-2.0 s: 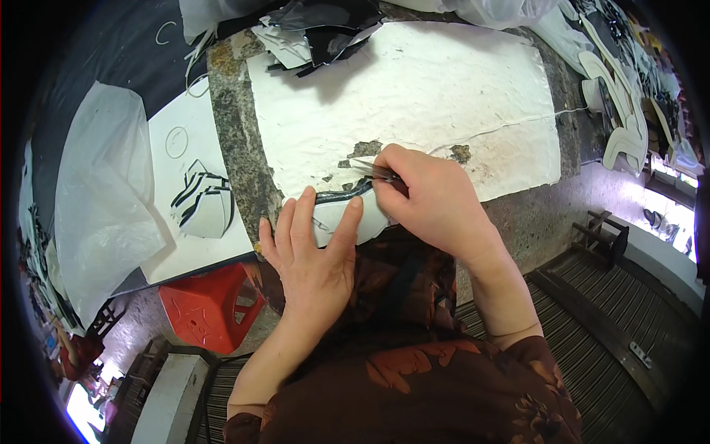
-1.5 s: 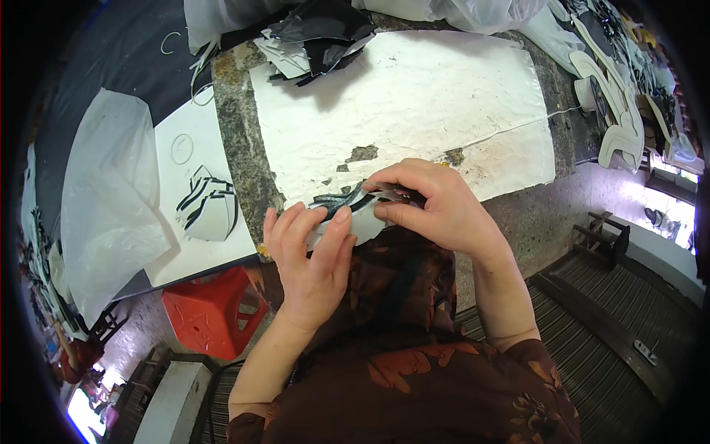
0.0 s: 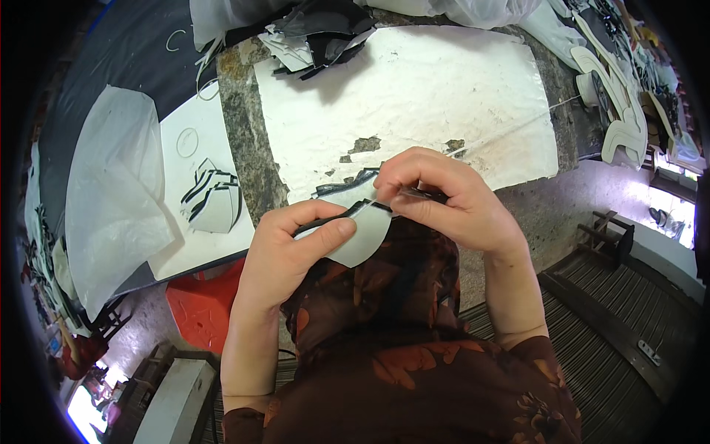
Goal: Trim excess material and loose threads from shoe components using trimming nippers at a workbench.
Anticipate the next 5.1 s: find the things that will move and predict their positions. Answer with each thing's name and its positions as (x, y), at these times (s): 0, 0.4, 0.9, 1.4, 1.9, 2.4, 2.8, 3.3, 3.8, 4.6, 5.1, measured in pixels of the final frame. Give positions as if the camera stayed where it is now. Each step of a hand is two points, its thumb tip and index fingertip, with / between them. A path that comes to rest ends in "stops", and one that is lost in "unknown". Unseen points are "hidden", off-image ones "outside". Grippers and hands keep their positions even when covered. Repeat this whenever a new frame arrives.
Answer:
metal trimming nippers: (419, 193) (399, 183) (396, 184) (396, 182) (407, 217) (381, 218) (388, 172) (364, 211) (353, 207) (350, 207) (387, 184)
pale shoe piece with black edge: (353, 233) (357, 236) (354, 242) (354, 244) (341, 253) (329, 246) (333, 262) (334, 256) (329, 252) (341, 250) (342, 250)
thin white tape strip: (499, 135) (498, 134) (495, 136) (495, 132) (494, 131) (481, 138) (482, 129) (477, 131) (477, 134) (473, 130) (473, 119)
left hand: (349, 225)/(350, 220) (351, 231)/(352, 223) (329, 241)/(341, 231) (353, 236)/(353, 227) (345, 237)/(345, 231) (328, 230)/(329, 226) (334, 247)/(334, 238) (331, 236)/(338, 221) (323, 228)/(330, 212) (335, 223)/(345, 206) (337, 226)/(345, 211)
right hand: (394, 206)/(386, 191) (372, 219)/(379, 193) (371, 220)/(371, 199) (378, 207)/(380, 194) (396, 219)/(383, 212) (403, 210)/(378, 203) (374, 192)/(365, 186) (387, 206)/(368, 197) (360, 218)/(364, 205) (352, 224)/(353, 200) (356, 212)/(356, 192)

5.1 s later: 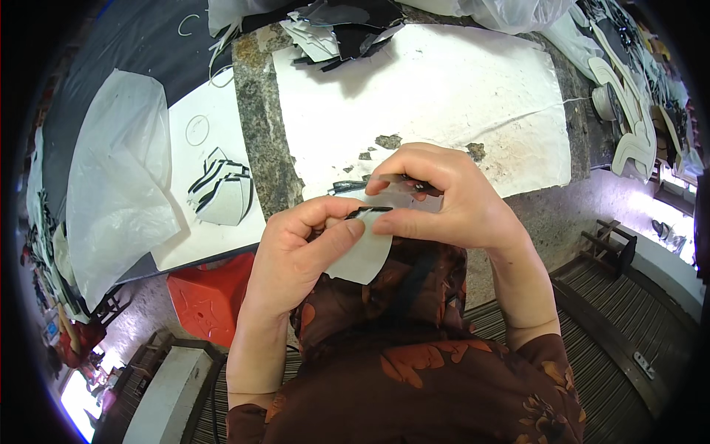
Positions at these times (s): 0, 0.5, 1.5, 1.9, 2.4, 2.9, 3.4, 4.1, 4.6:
metal trimming nippers: (410, 184) (393, 216) (407, 190) (412, 189) (417, 201) (380, 201) (411, 182) (450, 163) (434, 194)
pale shoe piece with black edge: (359, 250) (364, 247) (367, 247) (366, 244) (360, 247) (335, 243) (261, 232) (229, 182) (211, 188)
pale shoe piece with black edge: (361, 194) (361, 194) (361, 194) (361, 194) (361, 194) (361, 194) (361, 194) (361, 194) (383, 198)
thin white tape strip: (501, 125) (504, 134) (507, 132) (512, 137) (506, 140) (512, 137) (512, 133) (519, 136) (521, 126)
left hand: (355, 224)/(364, 209) (362, 222)/(369, 207) (362, 222)/(360, 184) (352, 227)/(348, 226) (344, 235)/(342, 233) (308, 237)/(306, 230) (241, 235)/(241, 225) (243, 210)/(218, 151) (347, 218)/(348, 180)
right hand: (377, 211)/(378, 191) (398, 205)/(383, 199) (385, 221)/(388, 216) (390, 214)/(387, 212) (384, 217)/(391, 217) (381, 215)/(362, 191) (410, 191)/(387, 177) (440, 176)/(422, 161) (418, 200)/(411, 174)

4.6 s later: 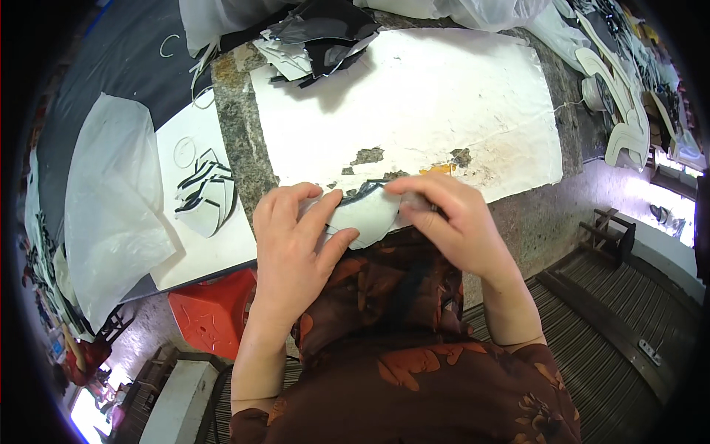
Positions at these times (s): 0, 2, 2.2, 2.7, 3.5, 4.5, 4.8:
metal trimming nippers: (419, 204) (345, 201) (347, 196) (345, 195) (371, 186) (377, 182) (388, 175)
pale shoe piece with black edge: (365, 215) (340, 230) stops
thin white tape strip: (505, 130) (483, 143) (484, 141) (486, 141) (489, 139) (490, 139) (494, 135)
left hand: (336, 231)/(335, 195) (351, 261)/(350, 236) (351, 260)/(352, 237) (349, 256)/(345, 232) (364, 253)/(343, 213) (361, 243)/(346, 208) (362, 241)/(350, 209)
right hand: (404, 211)/(395, 185) (341, 214)/(350, 206) (345, 205)/(354, 202) (347, 202)/(356, 199) (368, 191)/(372, 188) (374, 189)/(376, 180) (383, 185)/(386, 176)

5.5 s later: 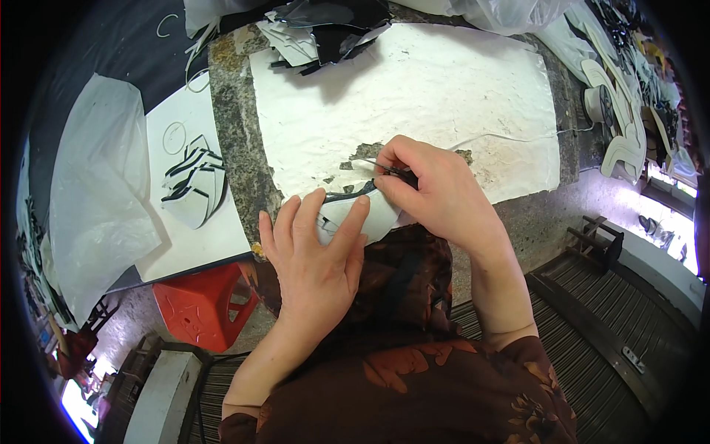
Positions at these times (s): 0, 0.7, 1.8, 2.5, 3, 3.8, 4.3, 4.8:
metal trimming nippers: (390, 171) (413, 180) (400, 252) (375, 247) (369, 241) (389, 203) (363, 257) (353, 287)
pale shoe piece with black edge: (361, 216) (368, 227) (344, 288) (346, 279) (351, 278) (345, 281) (203, 192) (203, 192)
thin white tape strip: (499, 137) (517, 146) (509, 173) (496, 173) (494, 171) (496, 148) (483, 174) (484, 182)
left hand: (354, 240)/(364, 206) (353, 241)/(357, 211) (349, 259)/(345, 262) (347, 252)/(353, 240) (350, 249)/(356, 237) (346, 259)/(352, 247) (164, 192)/(142, 160) (337, 252)/(340, 231)
right hand: (384, 177)/(389, 167) (387, 210)/(397, 193) (398, 256)/(386, 251) (391, 254)/(373, 231) (374, 256)/(373, 232) (362, 213)/(360, 205) (360, 260)/(347, 253) (359, 290)/(347, 277)

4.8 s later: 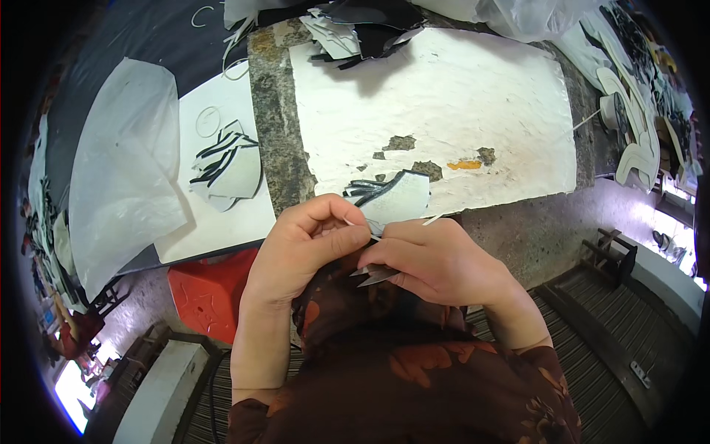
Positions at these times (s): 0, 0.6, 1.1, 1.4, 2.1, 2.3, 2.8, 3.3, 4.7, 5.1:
metal trimming nippers: (378, 273) (413, 243) (431, 208) (393, 203) (382, 203) (382, 203) (398, 183) (403, 182) (412, 168) (411, 165)
thin white tape strip: (505, 175) (503, 168) (500, 156) (498, 142) (501, 140) (502, 140) (502, 139) (506, 143) (512, 145) (514, 144)
left hand: (365, 237)/(368, 217) (361, 257)/(355, 251) (381, 256)/(382, 227) (380, 259)/(380, 231) (376, 258)/(378, 232) (376, 259)/(380, 231) (377, 252)/(379, 223) (383, 251)/(372, 205) (379, 230)/(392, 198) (380, 229)/(389, 191)
right hand: (383, 276)/(373, 262) (387, 255)/(385, 240) (396, 218)/(398, 211) (385, 214)/(387, 201) (382, 207)/(385, 195) (384, 208)/(385, 195) (394, 188)/(401, 180) (399, 188)/(402, 179) (416, 176)/(413, 167) (414, 172)/(412, 159)

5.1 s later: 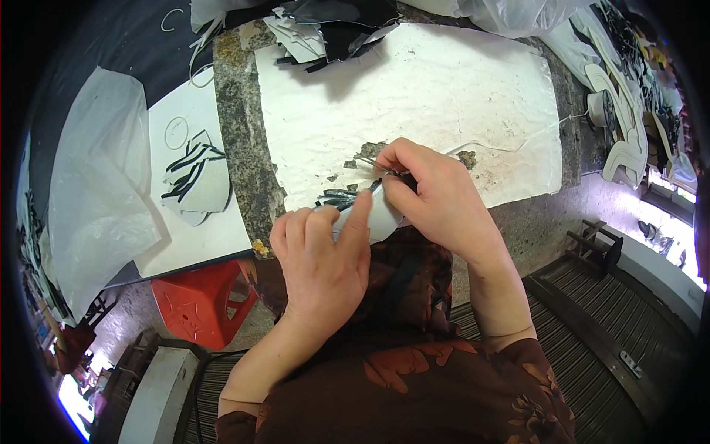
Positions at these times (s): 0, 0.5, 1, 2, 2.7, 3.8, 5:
metal trimming nippers: (388, 171) (405, 159) (413, 185) (408, 220) (388, 231) (389, 224) (386, 254)
pale shoe piece with black edge: (376, 215) (380, 215) (374, 227) (370, 276) (353, 273) (355, 277) (199, 204)
thin white tape strip: (499, 148) (511, 154) (524, 146) (513, 151) (499, 162) (504, 149) (486, 177)
left hand: (357, 238)/(365, 200) (356, 231)/(355, 197) (355, 235)/(347, 208) (363, 258)/(364, 243) (349, 252)/(358, 237) (354, 256)/(365, 241) (342, 272)/(335, 268)
right hand: (391, 178)/(389, 165) (395, 172)/(396, 168) (394, 206)/(398, 195) (390, 236)/(391, 222) (399, 244)/(381, 217) (369, 247)/(378, 223) (361, 273)/(357, 261)

